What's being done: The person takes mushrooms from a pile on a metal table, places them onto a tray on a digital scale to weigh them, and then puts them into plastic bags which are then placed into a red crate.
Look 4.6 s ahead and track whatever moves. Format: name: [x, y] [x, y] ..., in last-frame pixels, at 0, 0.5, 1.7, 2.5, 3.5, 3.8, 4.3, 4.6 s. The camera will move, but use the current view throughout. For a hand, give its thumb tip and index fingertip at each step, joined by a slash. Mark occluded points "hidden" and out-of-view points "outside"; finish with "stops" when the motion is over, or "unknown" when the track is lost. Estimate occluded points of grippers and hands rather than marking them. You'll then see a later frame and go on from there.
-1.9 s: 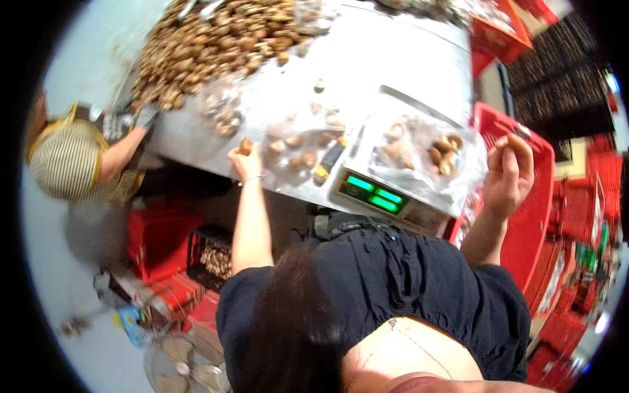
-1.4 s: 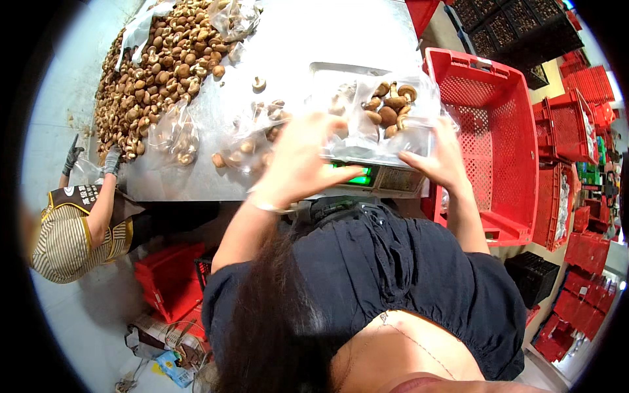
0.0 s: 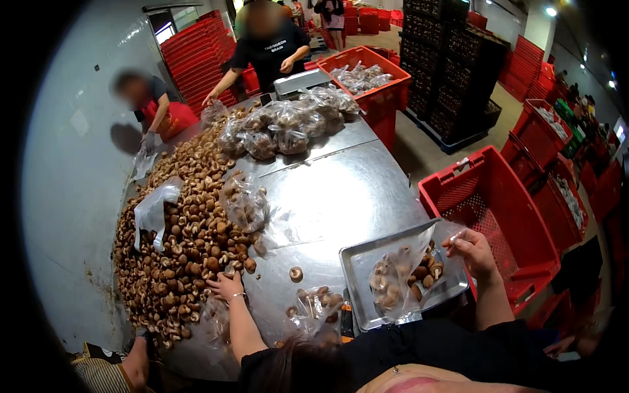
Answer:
clear plastic bag of mushrooms: [411, 275] [418, 279] [416, 273] [445, 278] [418, 280] [420, 288] [408, 276] [416, 277]
left hand: [235, 274]/[221, 277] [260, 288]/[250, 279] [395, 276]/[391, 259] [399, 283]/[395, 250] [368, 295]/[350, 277] [400, 305]/[388, 275] [409, 315]/[390, 276] [408, 314]/[388, 274]
right hand: [458, 241]/[450, 242] [465, 255]/[456, 255] [449, 297]/[441, 297] [468, 272]/[459, 266] [475, 263]/[468, 258] [449, 303]/[443, 291] [419, 261]/[422, 244] [429, 266]/[425, 249]

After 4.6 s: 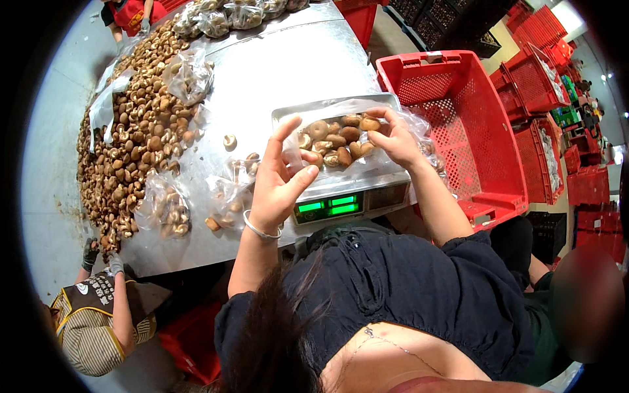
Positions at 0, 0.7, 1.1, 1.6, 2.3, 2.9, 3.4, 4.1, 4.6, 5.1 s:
clear plastic bag of mushrooms: [344, 138] [347, 140] [345, 138] [350, 144] [343, 145] [343, 154] [342, 152] [348, 150] [347, 151] [338, 155]
left hand: [317, 171]/[299, 120] [322, 173]/[303, 124] [327, 170]/[309, 119] [329, 185]/[312, 126] [324, 180]/[299, 120] [325, 191]/[293, 127] [328, 190]/[303, 128] [324, 193]/[294, 124] [311, 191]/[290, 128] [321, 191]/[298, 127]
right hand: [368, 135]/[366, 116] [396, 118]/[388, 136] [394, 125]/[380, 131] [375, 125]/[379, 121] [369, 141]/[368, 129] [373, 139]/[375, 130] [374, 145]/[375, 141] [363, 145]/[360, 135] [371, 150]/[368, 141] [369, 150]/[371, 141]

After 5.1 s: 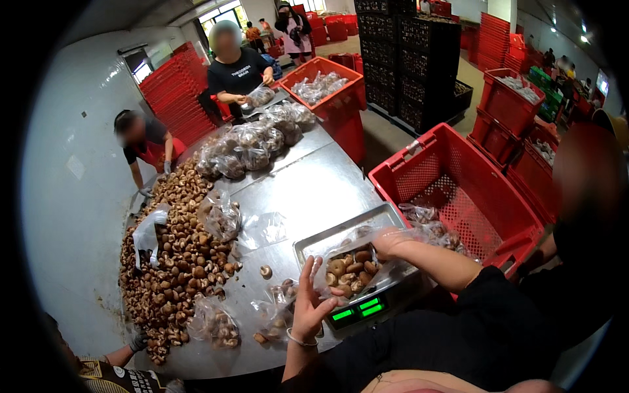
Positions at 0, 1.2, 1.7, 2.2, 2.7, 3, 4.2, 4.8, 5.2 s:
clear plastic bag of mushrooms: [352, 268] [350, 261] [354, 262] [356, 257] [351, 259] [347, 261] [358, 256] stops
left hand: [337, 299]/[312, 256] [334, 300]/[309, 258] [329, 298]/[302, 257] [336, 298]/[308, 255] [332, 298]/[300, 258] [325, 304]/[294, 263] [355, 283]/[344, 266] [335, 272]/[349, 276] [344, 272]/[342, 263]
right hand: [381, 255]/[382, 247] [383, 254]/[383, 249] [377, 236]/[376, 233] [384, 247]/[378, 232] [379, 244]/[373, 223] [353, 254]/[350, 250] [375, 260]/[361, 246] [380, 242]/[364, 256] [379, 237]/[361, 251]

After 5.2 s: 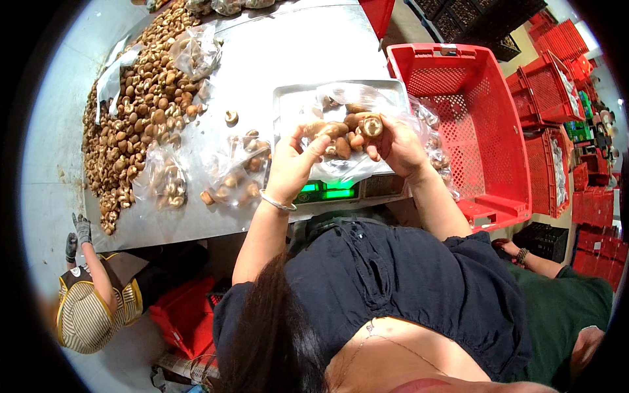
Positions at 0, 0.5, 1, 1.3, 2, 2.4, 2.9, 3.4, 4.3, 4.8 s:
clear plastic bag of mushrooms: [352, 126] [352, 126] [352, 126] [352, 126] [352, 126] [352, 126] [352, 126] [355, 129] [335, 125] [340, 132]
light brown mushroom: [322, 131] [285, 146] [247, 165] [236, 201] [261, 293] hidden hidden hidden hidden hidden
dark brown mushroom: [371, 127] [370, 125] [309, 168] [263, 212] [269, 291] hidden hidden hidden hidden hidden
handful of brown mushrooms: hidden hidden hidden hidden hidden hidden hidden hidden [161, 121] [188, 88]
left hand: [326, 137]/[327, 126] [292, 158]/[278, 128] [232, 172]/[252, 161] [226, 200]/[236, 189] [253, 296]/[255, 290] [273, 336]/[270, 324] [192, 207]/[184, 202] [188, 123]/[170, 119] [167, 128]/[167, 115] [171, 78]/[184, 66]
right hand: [383, 112]/[355, 120] [385, 115]/[359, 116] [310, 187]/[302, 155] [273, 220]/[250, 206] [272, 241]/[258, 236] [274, 247]/[261, 244] [316, 174]/[304, 166] [413, 124]/[412, 114] [382, 124]/[383, 114] [392, 122]/[390, 116]

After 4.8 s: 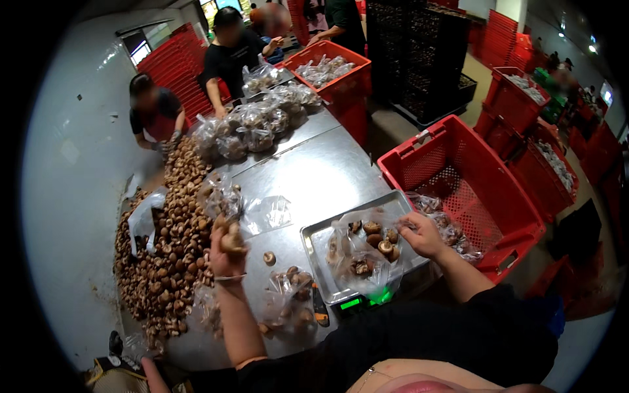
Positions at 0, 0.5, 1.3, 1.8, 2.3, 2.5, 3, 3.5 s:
clear plastic bag of mushrooms: [366, 251] [367, 242] [368, 248] [362, 252] [368, 244] [373, 227] [386, 232] [376, 241]
handful of brown mushrooms: [232, 239] [369, 241] hidden hidden hidden hidden hidden hidden
left hand: [215, 230]/[223, 219] [374, 248]/[372, 236] [360, 257]/[346, 236] [315, 281]/[303, 265] [324, 255]/[313, 239] [300, 239]/[282, 217] [377, 260]/[364, 232] [327, 263]/[329, 261]
right hand: [402, 229]/[399, 225] [404, 234]/[397, 227] [409, 233]/[401, 222] [412, 230]/[406, 216] [408, 218]/[404, 189] [417, 196]/[414, 161] [422, 227]/[415, 206] [417, 233]/[411, 211]

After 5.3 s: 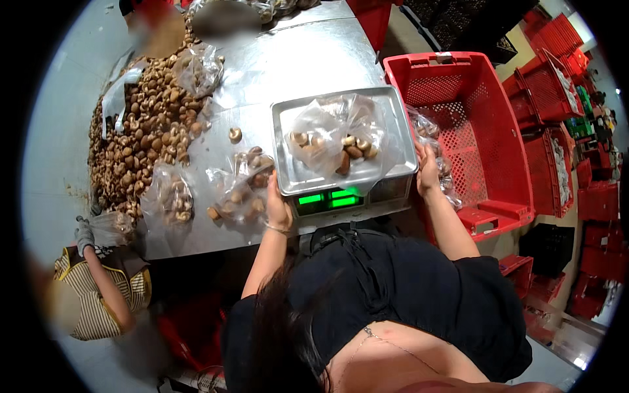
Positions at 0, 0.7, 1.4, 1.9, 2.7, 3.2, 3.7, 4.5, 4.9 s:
clear plastic bag of mushrooms: [337, 142] [344, 136] [327, 140] [336, 146] [327, 152] [335, 147] [337, 148] [341, 143] [341, 143]
brown mushroom with pale stem: hidden hidden hidden hidden [322, 130] [331, 151] [336, 142] hidden hidden
left hand: [268, 176]/[284, 165] [303, 160]/[310, 156] [300, 147]/[282, 111] [296, 168]/[279, 125] [296, 172]/[253, 134] [327, 167]/[290, 127] [303, 153]/[273, 132] [276, 177]/[251, 149] [241, 174]/[212, 160]
right hand: [428, 144]/[410, 141] [415, 120]/[401, 124] [340, 151]/[329, 127] [311, 133]/[315, 123] [319, 122]/[318, 122] [345, 135]/[330, 139] [346, 139]/[342, 133] [454, 123]/[446, 115] [444, 132]/[453, 110]

